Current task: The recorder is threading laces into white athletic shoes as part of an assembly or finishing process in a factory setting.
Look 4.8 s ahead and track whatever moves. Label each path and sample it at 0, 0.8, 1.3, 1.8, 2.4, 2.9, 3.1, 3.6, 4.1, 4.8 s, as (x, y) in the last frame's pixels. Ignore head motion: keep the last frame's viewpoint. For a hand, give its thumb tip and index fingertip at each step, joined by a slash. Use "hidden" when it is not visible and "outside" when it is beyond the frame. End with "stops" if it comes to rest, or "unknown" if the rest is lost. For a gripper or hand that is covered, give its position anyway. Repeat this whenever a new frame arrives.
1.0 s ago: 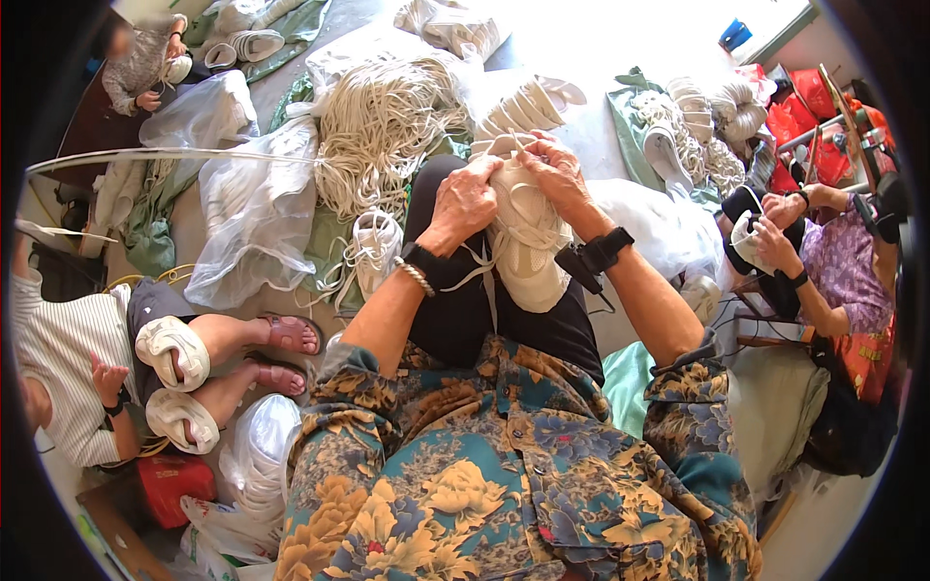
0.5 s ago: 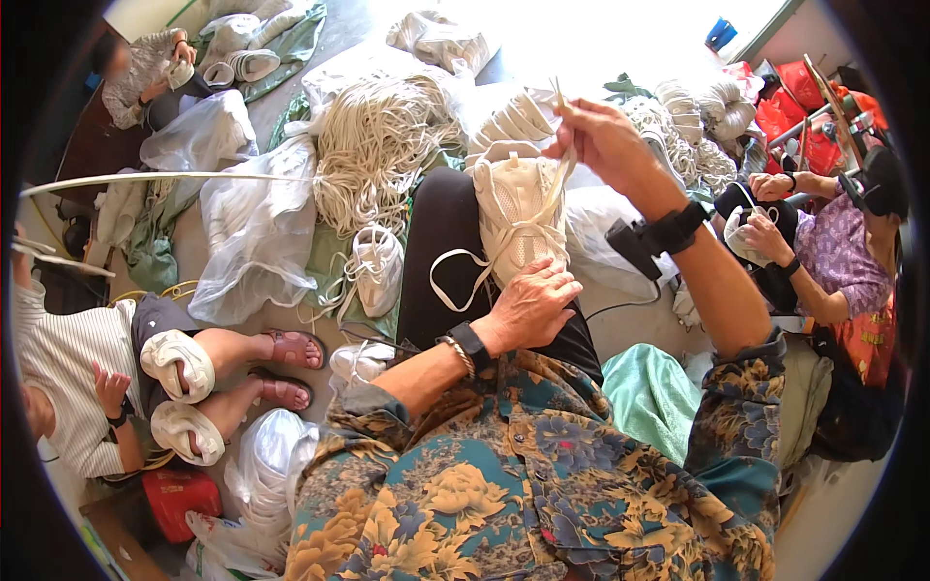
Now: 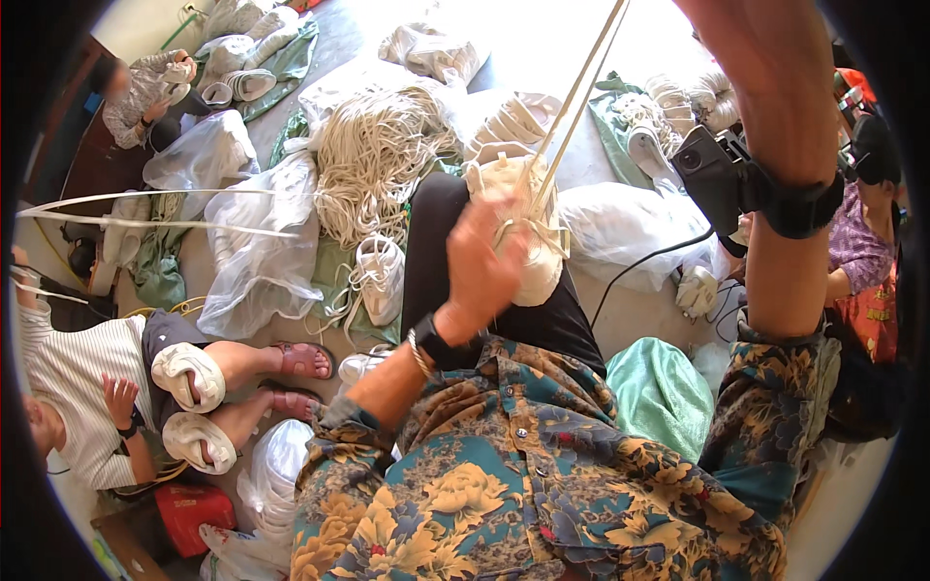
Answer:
flat cream shoelace: (561, 138) (478, 215) (502, 170) (502, 153) (504, 179) (507, 166) (508, 161) (517, 130) (517, 114) (520, 111)
left hand: (529, 233)/(525, 202) (434, 121)/(455, 129) (560, 300)/(559, 288) (501, 232)/(496, 230) (498, 232)/(488, 236) (492, 231)/(485, 234) (484, 227)/(481, 225) (553, 299)/(554, 283) (498, 206)/(490, 195) (502, 223)/(499, 217)

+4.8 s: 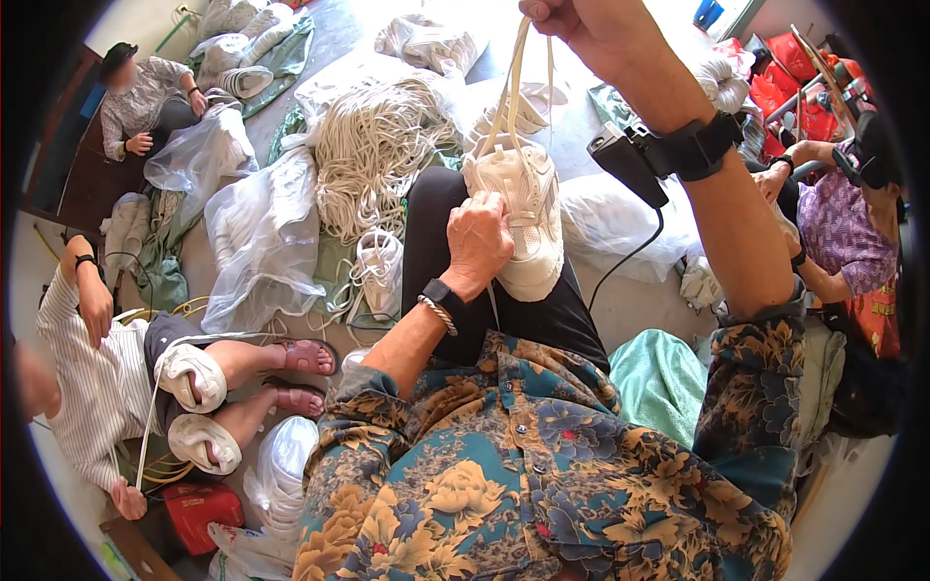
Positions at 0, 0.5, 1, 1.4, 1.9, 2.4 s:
flat cream shoelace: (519, 102) (517, 101) (506, 99) (520, 89) (479, 141) (502, 179)
left hand: (503, 215)/(500, 210) (511, 226)/(489, 217) (524, 236)/(477, 207) (545, 182)/(539, 204) (415, 40)/(450, 53) (329, 159)/(339, 157)

